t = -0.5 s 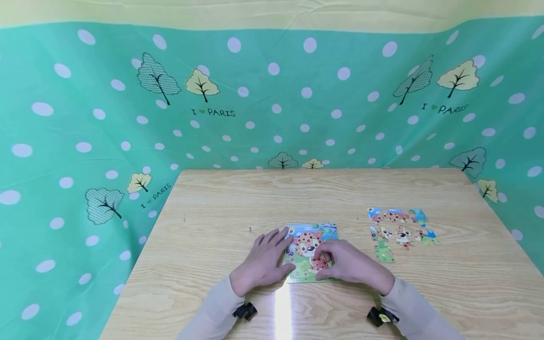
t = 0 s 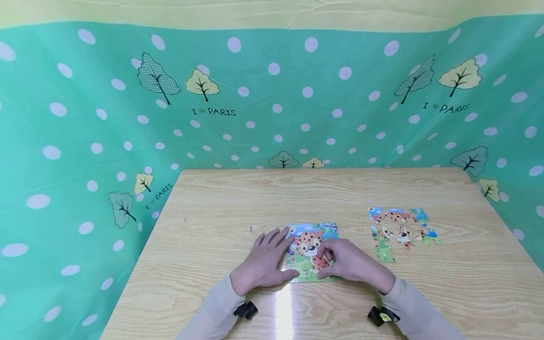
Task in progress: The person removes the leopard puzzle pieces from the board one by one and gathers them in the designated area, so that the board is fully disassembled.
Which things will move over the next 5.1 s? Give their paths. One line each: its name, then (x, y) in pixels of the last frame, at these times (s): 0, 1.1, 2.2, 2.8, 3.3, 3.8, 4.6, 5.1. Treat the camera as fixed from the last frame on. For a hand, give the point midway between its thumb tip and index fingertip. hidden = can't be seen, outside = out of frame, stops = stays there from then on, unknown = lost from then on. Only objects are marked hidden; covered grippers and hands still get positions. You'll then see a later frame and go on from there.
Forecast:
leopard body puzzle piece: (320, 264) (321, 262) (321, 261) (332, 254) (356, 244) (378, 243) (411, 250) (410, 252)
right hand: (315, 272) (317, 266) (323, 255) (336, 248) (360, 240) (381, 236) (416, 240) (411, 241)

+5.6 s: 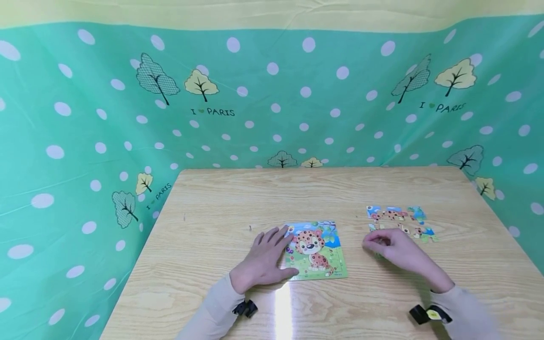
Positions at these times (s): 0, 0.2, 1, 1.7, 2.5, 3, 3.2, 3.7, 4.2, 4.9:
green corner puzzle piece with leopard tail: (337, 266) (337, 266) (337, 266) (335, 264) (337, 266) (335, 263) (335, 261) (342, 258) (363, 253) (388, 250)
right hand: (363, 246) (350, 249) (325, 262) (324, 263) (327, 257) (330, 251) (332, 250) (339, 245) (357, 239) (382, 235)

